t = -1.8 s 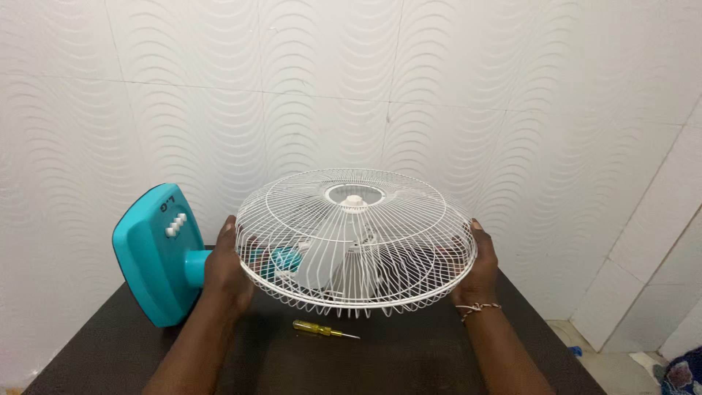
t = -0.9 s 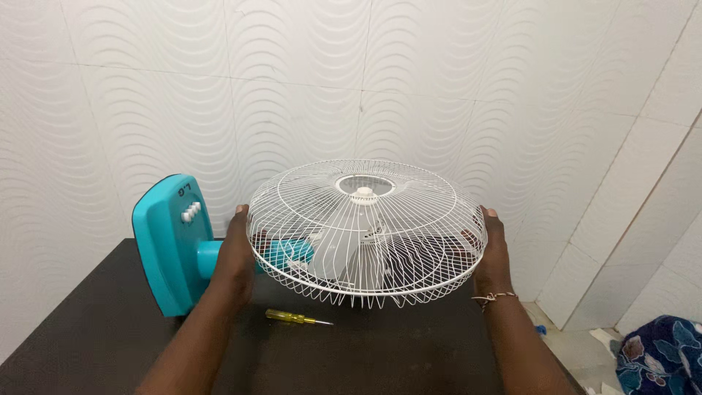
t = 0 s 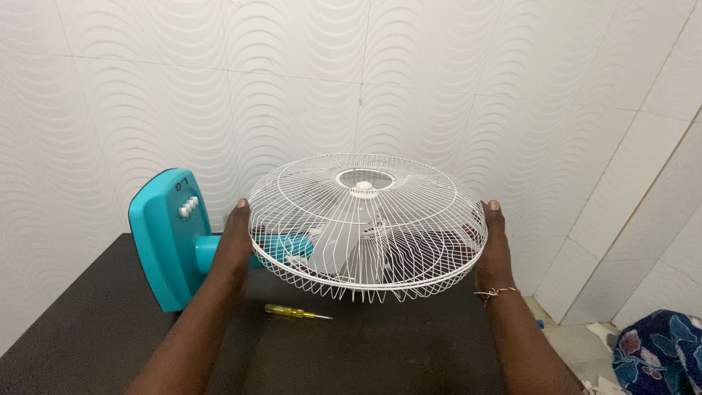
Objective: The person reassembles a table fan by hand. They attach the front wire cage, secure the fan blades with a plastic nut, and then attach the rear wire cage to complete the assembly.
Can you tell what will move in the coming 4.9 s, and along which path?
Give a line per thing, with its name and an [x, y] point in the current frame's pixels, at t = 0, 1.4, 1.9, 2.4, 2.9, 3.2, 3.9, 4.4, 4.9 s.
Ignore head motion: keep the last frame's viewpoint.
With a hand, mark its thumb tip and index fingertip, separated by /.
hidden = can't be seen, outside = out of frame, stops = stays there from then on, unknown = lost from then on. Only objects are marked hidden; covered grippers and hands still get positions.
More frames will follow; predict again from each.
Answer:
left hand: [241, 205]/[246, 212] [253, 216]/[251, 209] [254, 213]/[254, 208] [253, 212]/[246, 205] [263, 201]/[258, 199] [258, 197]/[254, 201] [258, 196]/[256, 199] [238, 203]/[236, 209] [235, 229]/[240, 228]
right hand: [496, 203]/[471, 200] [498, 212]/[481, 206] [501, 215]/[480, 208] [499, 214]/[483, 206] [495, 219]/[479, 211] [492, 213]/[482, 210] [500, 215]/[486, 211] [515, 231]/[493, 226] [443, 252]/[437, 258]

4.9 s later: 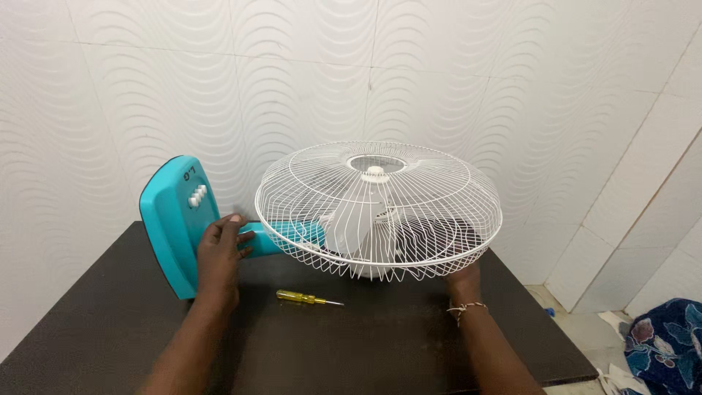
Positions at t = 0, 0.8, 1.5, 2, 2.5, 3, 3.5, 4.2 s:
left hand: [235, 219]/[240, 218] [325, 256]/[328, 251] [347, 266]/[348, 266] [344, 258]/[348, 260] [341, 256]/[348, 259] [344, 270]/[344, 269] [342, 271]/[344, 265] [337, 254]/[340, 253]
right hand: [446, 240]/[440, 247] [408, 252]/[409, 251] [403, 260]/[402, 256] [397, 259]/[400, 260] [396, 258]/[396, 257] [400, 264]/[402, 264] [397, 265]/[401, 260] [395, 264]/[400, 266]

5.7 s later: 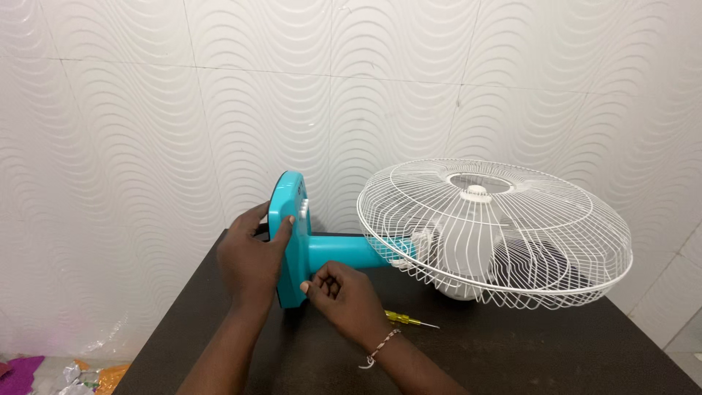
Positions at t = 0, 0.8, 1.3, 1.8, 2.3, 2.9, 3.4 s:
teal table fan with white wire cage: [444, 238] [446, 236] [451, 241] [473, 253] stops
left hand: [291, 220]/[269, 206] [297, 228]/[269, 204] [297, 223]/[262, 190] [353, 183]/[330, 141] [402, 189]/[377, 144] [393, 122]/[390, 123] [346, 144]/[344, 108]
right hand: [303, 288]/[318, 294] [302, 274]/[317, 281] [296, 267]/[312, 272] [357, 174]/[368, 162] [409, 190]/[424, 145] [500, 107]/[460, 115] [541, 217]/[542, 146]

